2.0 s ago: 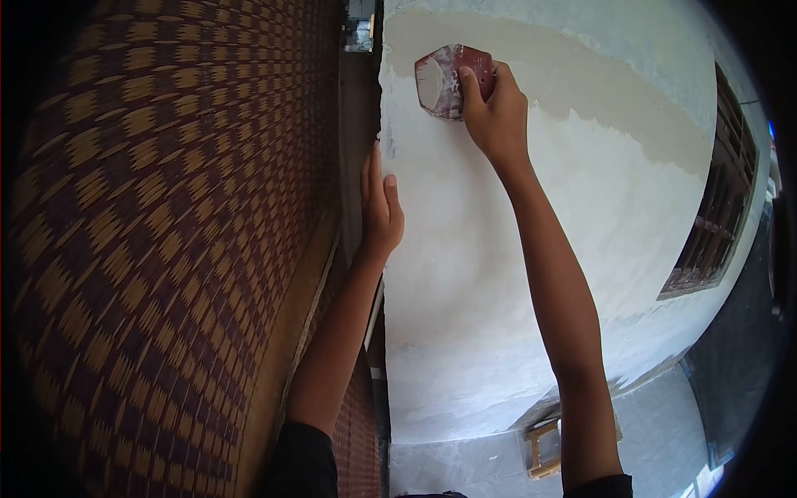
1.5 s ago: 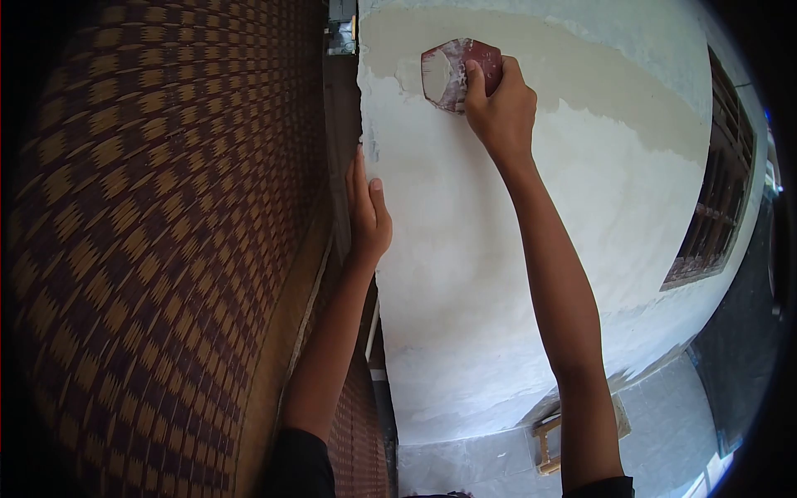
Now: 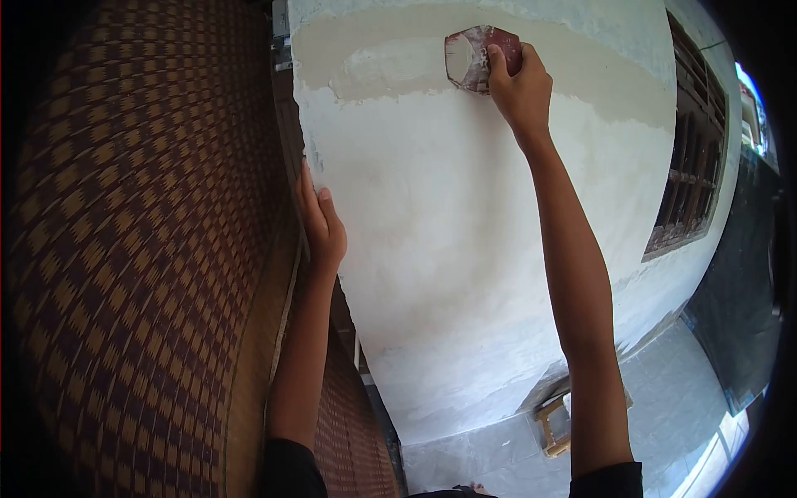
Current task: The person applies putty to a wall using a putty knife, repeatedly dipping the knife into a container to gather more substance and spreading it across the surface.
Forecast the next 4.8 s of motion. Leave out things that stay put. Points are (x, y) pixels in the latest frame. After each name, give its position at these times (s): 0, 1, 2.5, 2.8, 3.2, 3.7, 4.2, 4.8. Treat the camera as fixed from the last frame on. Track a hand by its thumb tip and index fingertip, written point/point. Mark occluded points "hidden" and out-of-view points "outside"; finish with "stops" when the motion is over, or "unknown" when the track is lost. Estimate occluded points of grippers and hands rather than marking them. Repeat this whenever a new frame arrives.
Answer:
red putty knife: (481, 59) (366, 81) (508, 68) (482, 70) (386, 77) (388, 81) (399, 81) (398, 84)
right hand: (492, 48)/(507, 51) (374, 72)/(396, 69) (519, 57)/(530, 67) (495, 57)/(500, 63) (394, 66)/(412, 65) (398, 67)/(414, 70) (408, 70)/(421, 76) (407, 71)/(420, 73)

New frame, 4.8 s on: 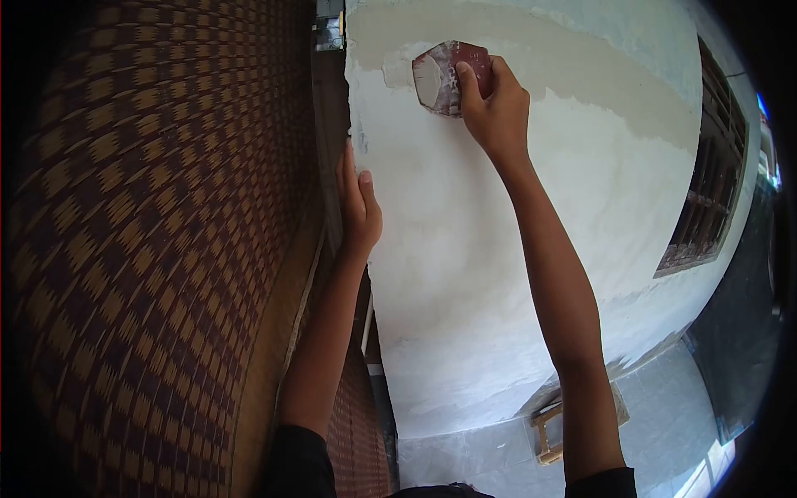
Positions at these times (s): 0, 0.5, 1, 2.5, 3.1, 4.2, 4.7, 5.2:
red putty knife: (451, 77) (471, 64) (478, 66) (466, 67) (451, 75) (455, 77) (464, 75) (435, 73)
right hand: (462, 65)/(472, 69) (477, 49)/(487, 54) (481, 53)/(488, 57) (471, 55)/(479, 59) (463, 63)/(473, 65) (466, 65)/(477, 69) (470, 64)/(478, 68) (444, 65)/(459, 66)

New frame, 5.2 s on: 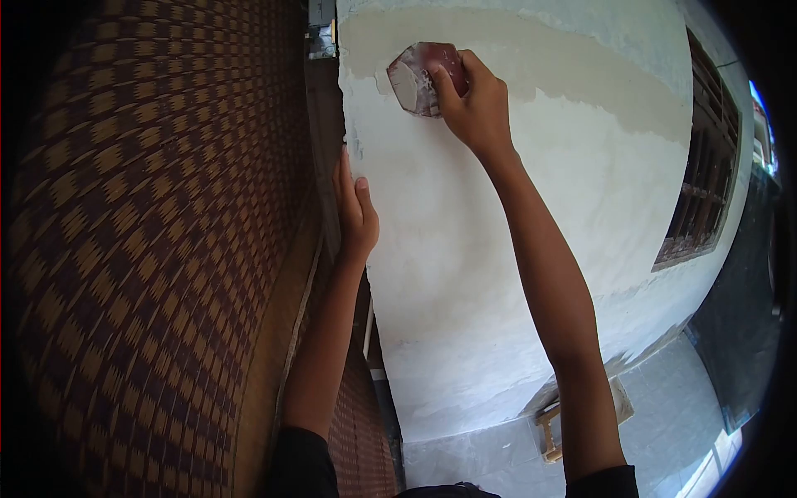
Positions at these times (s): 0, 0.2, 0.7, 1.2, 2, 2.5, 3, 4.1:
red putty knife: (425, 78) (468, 74) (473, 63) (410, 67) (433, 62) (599, 92) (459, 63) (635, 289)
right hand: (434, 70)/(448, 71) (478, 61)/(486, 63) (484, 51)/(494, 57) (418, 58)/(433, 58) (442, 53)/(458, 52) (608, 86)/(606, 92) (468, 58)/(481, 55) (644, 293)/(639, 289)

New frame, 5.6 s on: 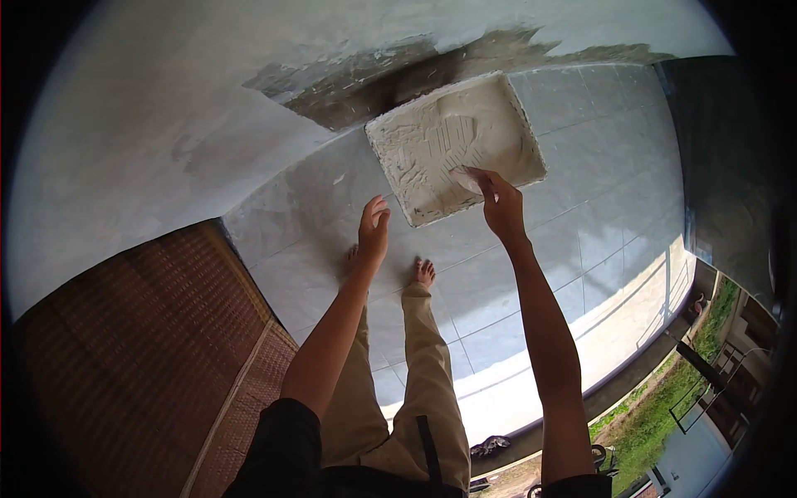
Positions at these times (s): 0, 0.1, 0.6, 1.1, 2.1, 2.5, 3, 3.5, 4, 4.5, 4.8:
red putty knife: (470, 179) (457, 173) (488, 149) (477, 140) (473, 180) (471, 180) (481, 178) (484, 176) (490, 181) (490, 172) (499, 174)
left hand: (387, 210)/(381, 196) (391, 207)/(383, 191) (398, 205)/(386, 183) (399, 205)/(387, 182) (400, 203)/(387, 183) (399, 204)/(387, 183) (399, 204)/(387, 183) (399, 204)/(386, 182) (400, 204)/(387, 183) (394, 208)/(381, 191) (374, 201)/(362, 179)
right hand: (484, 178)/(480, 169) (470, 174)/(463, 166) (499, 148)/(492, 141) (485, 143)/(480, 137) (484, 177)/(477, 172) (475, 173)/(469, 169) (483, 174)/(477, 168) (480, 166)/(477, 159) (485, 170)/(483, 165) (496, 165)/(489, 157) (510, 173)/(508, 158)

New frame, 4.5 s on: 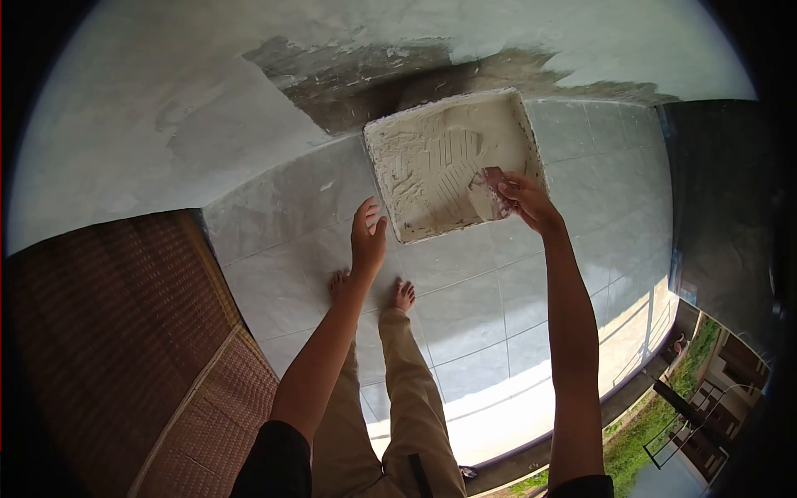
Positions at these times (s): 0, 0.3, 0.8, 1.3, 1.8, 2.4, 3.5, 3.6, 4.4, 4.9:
left hand: (384, 219)/(371, 199) (365, 205)/(355, 179) unknown
right hand: (499, 184)/(492, 176) (519, 192)/(518, 175) unknown

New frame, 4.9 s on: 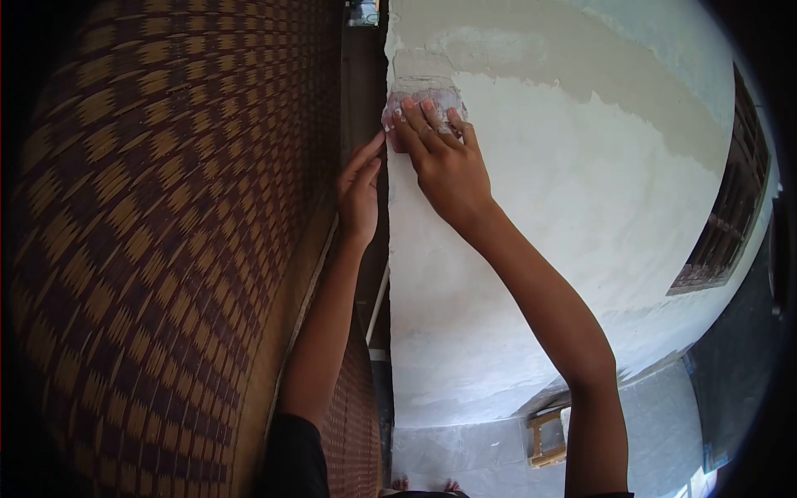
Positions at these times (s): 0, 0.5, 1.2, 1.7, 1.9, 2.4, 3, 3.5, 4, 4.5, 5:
red putty knife: (422, 118) (430, 160) (442, 61) (431, 61) (439, 53) (497, 56) (437, 56) (495, 57) (434, 66) (519, 63) (432, 69)
left hand: (374, 160)/(380, 133) (368, 150)/(378, 130) (387, 142)/(382, 122) stops
right hand: (412, 145)/(402, 118) (432, 186)/(411, 159) (457, 52)/(465, 48) (445, 52)/(457, 46) (452, 44)/(464, 38) (515, 50)/(525, 51) (452, 49)/(464, 45) (508, 51)/(516, 50) (446, 60)/(460, 51) (529, 56)/(533, 60) (445, 65)/(456, 62)

